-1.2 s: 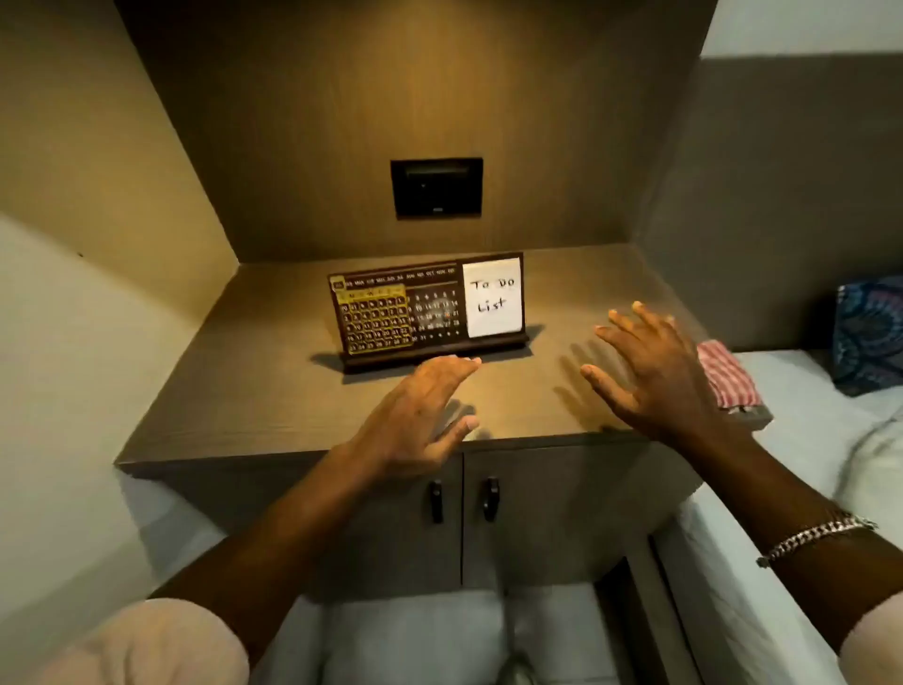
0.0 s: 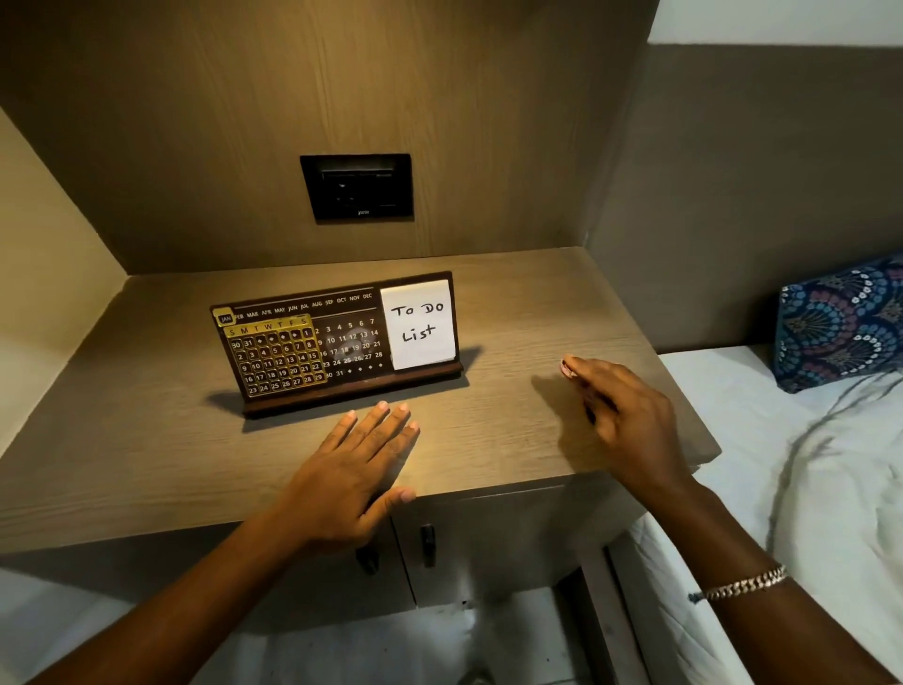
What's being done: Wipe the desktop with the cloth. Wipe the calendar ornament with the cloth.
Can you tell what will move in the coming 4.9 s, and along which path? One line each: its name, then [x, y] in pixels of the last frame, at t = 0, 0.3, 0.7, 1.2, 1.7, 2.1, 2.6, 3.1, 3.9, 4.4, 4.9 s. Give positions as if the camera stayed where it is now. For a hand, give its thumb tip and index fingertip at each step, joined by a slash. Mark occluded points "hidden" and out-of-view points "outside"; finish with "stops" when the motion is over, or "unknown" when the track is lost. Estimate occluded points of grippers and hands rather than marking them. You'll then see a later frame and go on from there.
red and white checked cloth: [576, 373] [498, 396] [391, 352] [328, 341] [314, 358] [316, 361] [309, 359] [314, 352] [308, 360] [339, 347] [303, 383]
desk calendar ornament with to-do list: [340, 343] [340, 343] [340, 343] [339, 338] [329, 335] [332, 334] [331, 335] [329, 334] [328, 338] [330, 340] [318, 339]
left hand: [411, 486]/[414, 417] [370, 418]/[383, 367] [321, 304]/[349, 250] [328, 312]/[371, 272] [304, 325]/[368, 273] [306, 331]/[370, 274] [306, 329]/[368, 276] [307, 331]/[365, 275] [305, 338]/[370, 279] stops
right hand: [586, 394]/[572, 355] [521, 377]/[517, 335] [424, 340]/[425, 303] [312, 361]/[356, 328] [302, 389]/[340, 346] [303, 402]/[345, 350] [310, 386]/[337, 339] [327, 367]/[342, 330] [321, 370]/[342, 331] [348, 362]/[371, 321] [327, 393]/[327, 352]

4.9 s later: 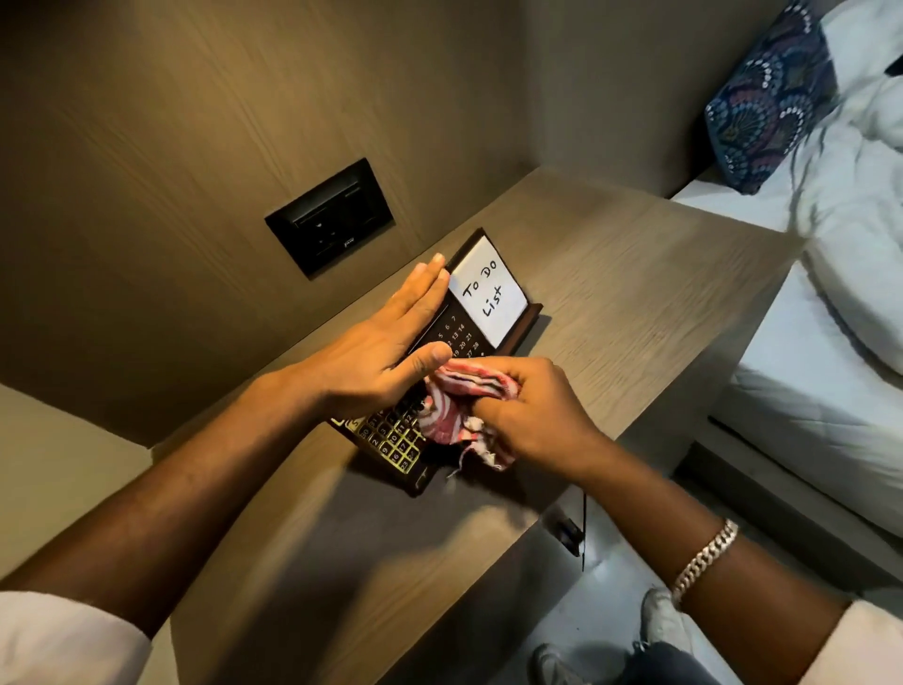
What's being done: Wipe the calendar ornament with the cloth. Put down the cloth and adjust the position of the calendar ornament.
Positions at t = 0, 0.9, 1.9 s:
red and white checked cloth: [463, 404] [681, 269] [694, 258]
desk calendar ornament with to-do list: [437, 359] [450, 363] [439, 331]
left hand: [452, 348]/[445, 268] [463, 313]/[361, 290] [362, 426]/[374, 405]
right hand: [477, 404]/[448, 367] [663, 325]/[633, 263] [520, 271]/[499, 283]

